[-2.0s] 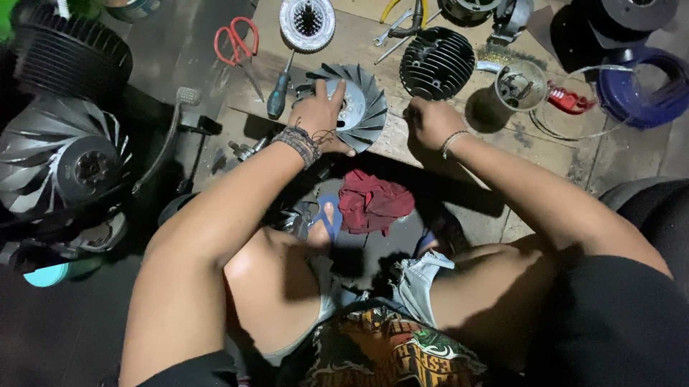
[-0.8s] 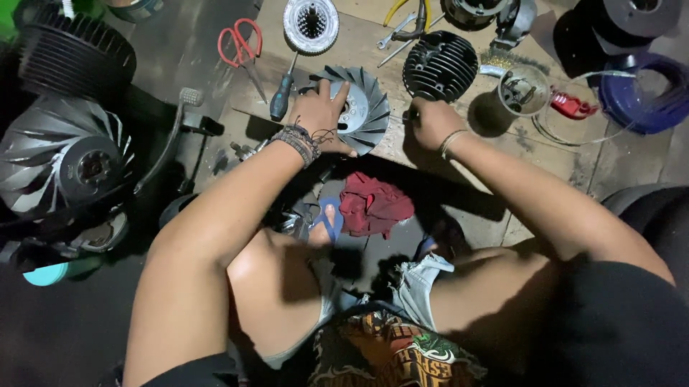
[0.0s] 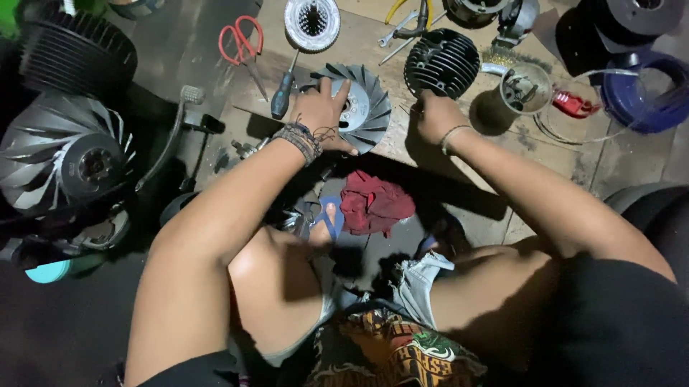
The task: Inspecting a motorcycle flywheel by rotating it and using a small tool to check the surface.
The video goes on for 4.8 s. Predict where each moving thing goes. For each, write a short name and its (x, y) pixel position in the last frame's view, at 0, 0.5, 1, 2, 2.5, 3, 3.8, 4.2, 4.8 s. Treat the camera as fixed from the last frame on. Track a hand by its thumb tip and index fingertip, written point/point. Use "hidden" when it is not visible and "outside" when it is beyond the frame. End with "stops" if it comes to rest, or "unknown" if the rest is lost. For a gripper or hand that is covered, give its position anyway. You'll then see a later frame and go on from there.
thin metal hand tool: (408, 112) (402, 127) (396, 142) (419, 127) (412, 121) (405, 116) (407, 115) (397, 122) (411, 111)
left hand: (354, 151)/(345, 80) (354, 151)/(345, 83) (349, 150)/(344, 85) (360, 125)/(362, 77) (363, 121)/(358, 72) (358, 122)/(358, 77) (352, 133)/(355, 81) (353, 132)/(357, 78) (349, 137)/(359, 80)
right hand: (420, 121)/(421, 110) (421, 120)/(422, 111) (413, 138)/(411, 124) (424, 134)/(432, 129) (422, 120)/(422, 114) (416, 121)/(414, 116) (419, 121)/(418, 114) (409, 125)/(402, 118) (420, 116)/(416, 105)

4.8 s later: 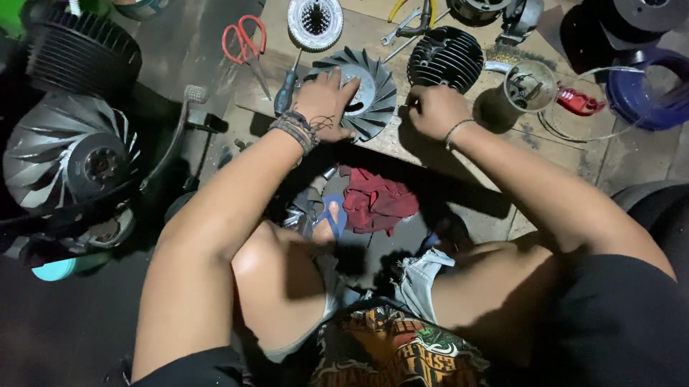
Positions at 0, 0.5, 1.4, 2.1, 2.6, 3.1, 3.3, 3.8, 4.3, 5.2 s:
thin metal hand tool: (408, 106) (398, 102) (380, 94) (379, 75) (381, 75) (377, 78) (378, 77) (368, 72) (360, 94) (383, 57)
left hand: (346, 133)/(356, 76) (326, 117)/(338, 68) (308, 120)/(291, 94) (328, 119)/(324, 80) (329, 123)/(325, 83) (330, 124)/(325, 84) (330, 124)/(325, 82) stops
right hand: (418, 111)/(414, 101) (427, 133)/(432, 130) (395, 98)/(387, 75) (369, 79)/(365, 82) (368, 82)/(358, 82) (368, 81)/(357, 83) (368, 80)/(357, 82) (367, 73)/(359, 83) (367, 98)/(366, 93) (384, 53)/(377, 54)

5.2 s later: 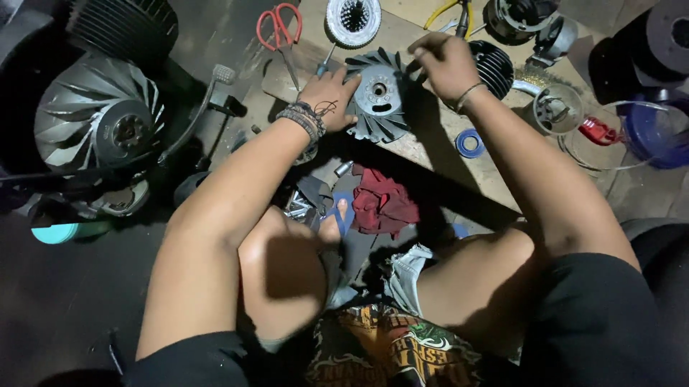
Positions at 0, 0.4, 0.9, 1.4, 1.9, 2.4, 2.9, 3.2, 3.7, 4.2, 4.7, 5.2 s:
grey finned flywheel: (377, 94) (379, 93) (377, 96) (376, 98) (376, 97) (360, 97) (368, 98) stops
thin metal hand tool: (417, 58) (408, 66) (397, 77) hidden hidden hidden (417, 75) (430, 108) (438, 112) (436, 119) (438, 122) (424, 118)
left hand: (351, 116)/(356, 73) (356, 113)/(358, 75) (357, 125)/(361, 84) (359, 121)/(363, 83) (360, 121)/(366, 80) (366, 119)/(367, 80) (355, 116)/(359, 87) (352, 113)/(359, 76) (351, 115)/(355, 80) (351, 114)/(355, 81) (350, 115)/(355, 81) (364, 95)/(371, 72)
right hand: (418, 55)/(411, 55) (412, 81)/(407, 78) (402, 84)/(398, 78) (398, 93)/(397, 90) (400, 86)/(401, 84) (393, 62)/(398, 68) (414, 71)/(409, 70) (459, 99)/(433, 89) (429, 102)/(424, 95) (426, 108)/(422, 108) (421, 109)/(418, 114) (412, 116)/(414, 117)

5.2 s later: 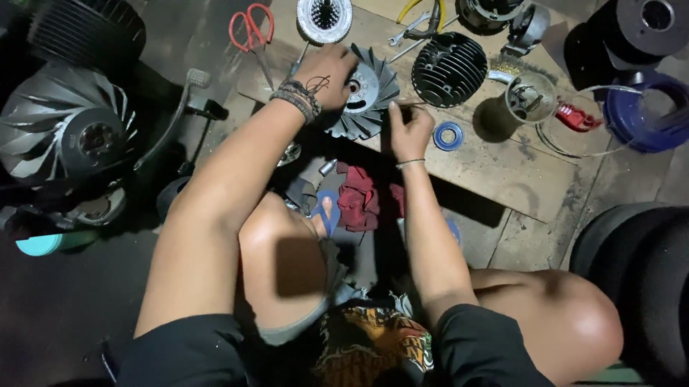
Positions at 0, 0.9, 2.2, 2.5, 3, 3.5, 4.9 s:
thin metal hand tool: (407, 105) (418, 112) (416, 105) (421, 109) (413, 113) (421, 110) (408, 113)
left hand: (345, 85)/(351, 61) (358, 99)/(364, 72) stops

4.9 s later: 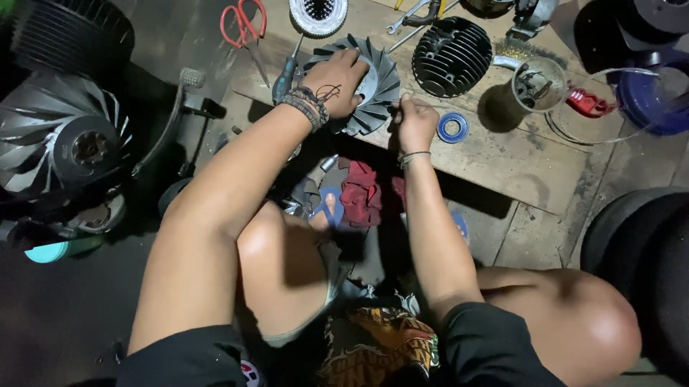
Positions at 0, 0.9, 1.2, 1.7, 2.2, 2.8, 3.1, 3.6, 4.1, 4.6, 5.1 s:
thin metal hand tool: (409, 106) (394, 125) (405, 117) (406, 111) (414, 92) (404, 108) (397, 121) (414, 111) (398, 126) (388, 130) (372, 135)
left hand: (356, 96)/(362, 65) (356, 95)/(361, 64) (358, 96)/(362, 66) (357, 96)/(363, 66) (356, 98)/(362, 68) (357, 98)/(364, 66) (356, 96)/(363, 64) (358, 99)/(365, 67) (356, 98)/(363, 67) (355, 99)/(361, 67) (339, 103)/(345, 70)
right hand: (407, 95)/(395, 107) (385, 116)/(387, 109) (390, 110)/(390, 108) (393, 106)/(393, 103) (400, 89)/(397, 93) (393, 103)/(393, 102) (394, 115)/(394, 105) (395, 104)/(395, 104) (387, 117)/(383, 109) (382, 118)/(380, 108) (389, 111)/(388, 97)

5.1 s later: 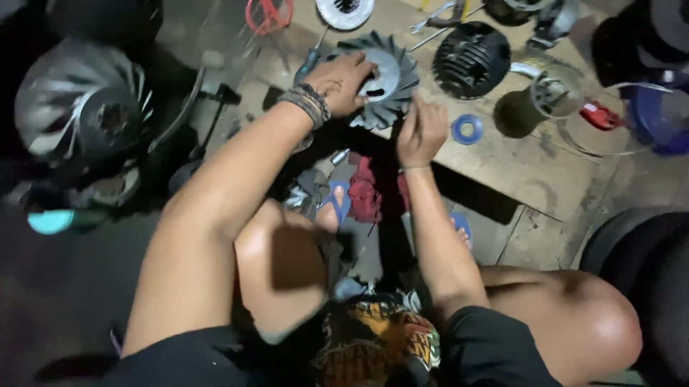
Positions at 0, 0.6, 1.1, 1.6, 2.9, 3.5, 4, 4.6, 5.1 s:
grey finned flywheel: (371, 78) (383, 78) (383, 78) (383, 78) (383, 71) (392, 69) (387, 66) (392, 74) (390, 76)
thin metal hand tool: (393, 127) (373, 131) (388, 129) (400, 127) (440, 97) (440, 100) (440, 103) (439, 107) (438, 111)
left hand: (361, 94)/(371, 62) (285, 95)/(276, 81) (302, 102)/(301, 81) (303, 95)/(304, 76) (376, 101)/(390, 71) (386, 101)/(402, 76) (395, 98)/(404, 71) (385, 116)/(401, 76) (382, 115)/(401, 77)
right hand: (412, 105)/(412, 90) (359, 113)/(354, 100) (378, 113)/(375, 100) (389, 106)/(384, 90) (426, 87)/(419, 87) (427, 89)/(428, 90) (443, 91)/(435, 92) (426, 98)/(424, 94) (425, 99)/(425, 95)

